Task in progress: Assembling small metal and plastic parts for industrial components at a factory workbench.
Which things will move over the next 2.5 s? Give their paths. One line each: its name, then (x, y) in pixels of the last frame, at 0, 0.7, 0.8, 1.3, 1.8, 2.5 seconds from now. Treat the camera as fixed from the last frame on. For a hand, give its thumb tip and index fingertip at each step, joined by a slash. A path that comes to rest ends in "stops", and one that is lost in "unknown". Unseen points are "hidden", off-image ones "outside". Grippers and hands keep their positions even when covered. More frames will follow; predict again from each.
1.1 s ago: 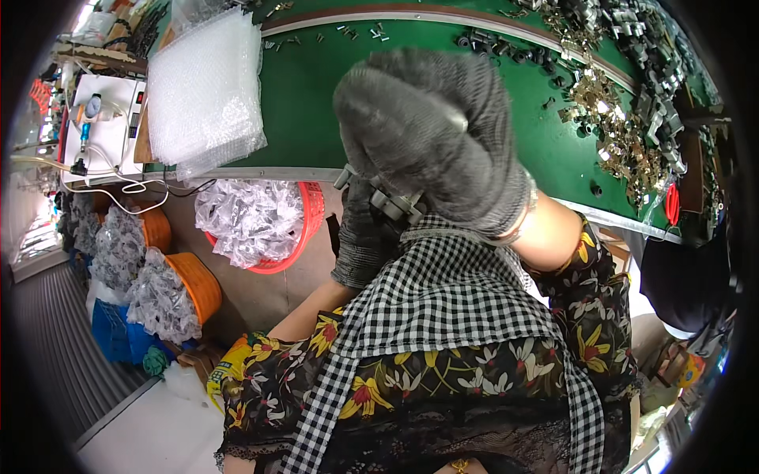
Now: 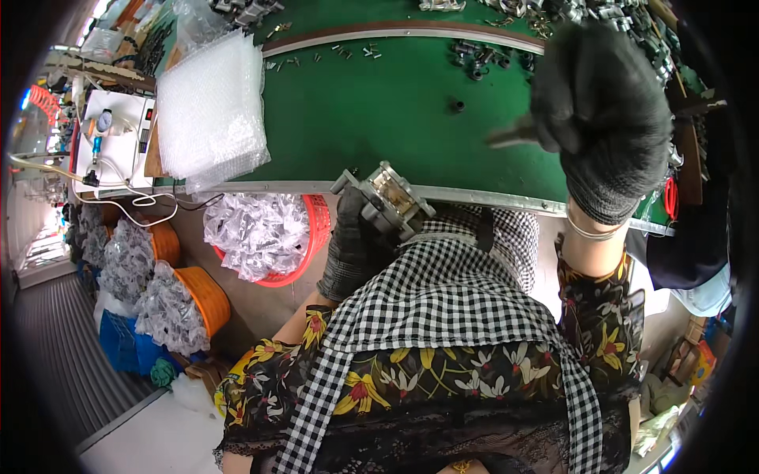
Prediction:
gray metal housing with brass insert: (389, 199) outside outside hidden hidden hidden
screwdriver with white end cap: (524, 133) (588, 177) (583, 177) (593, 195) (590, 195) (563, 136)
gray cast metal housing: hidden (675, 102) (675, 102) (675, 102) (673, 118) outside
left hand: (388, 197)/(391, 182) outside outside outside (640, 103)/(647, 113) outside
right hand: (606, 60)/(598, 83) (632, 154)/(602, 175) (620, 159)/(595, 176) (588, 173)/(581, 178) (587, 169)/(569, 176) (527, 113)/(535, 124)

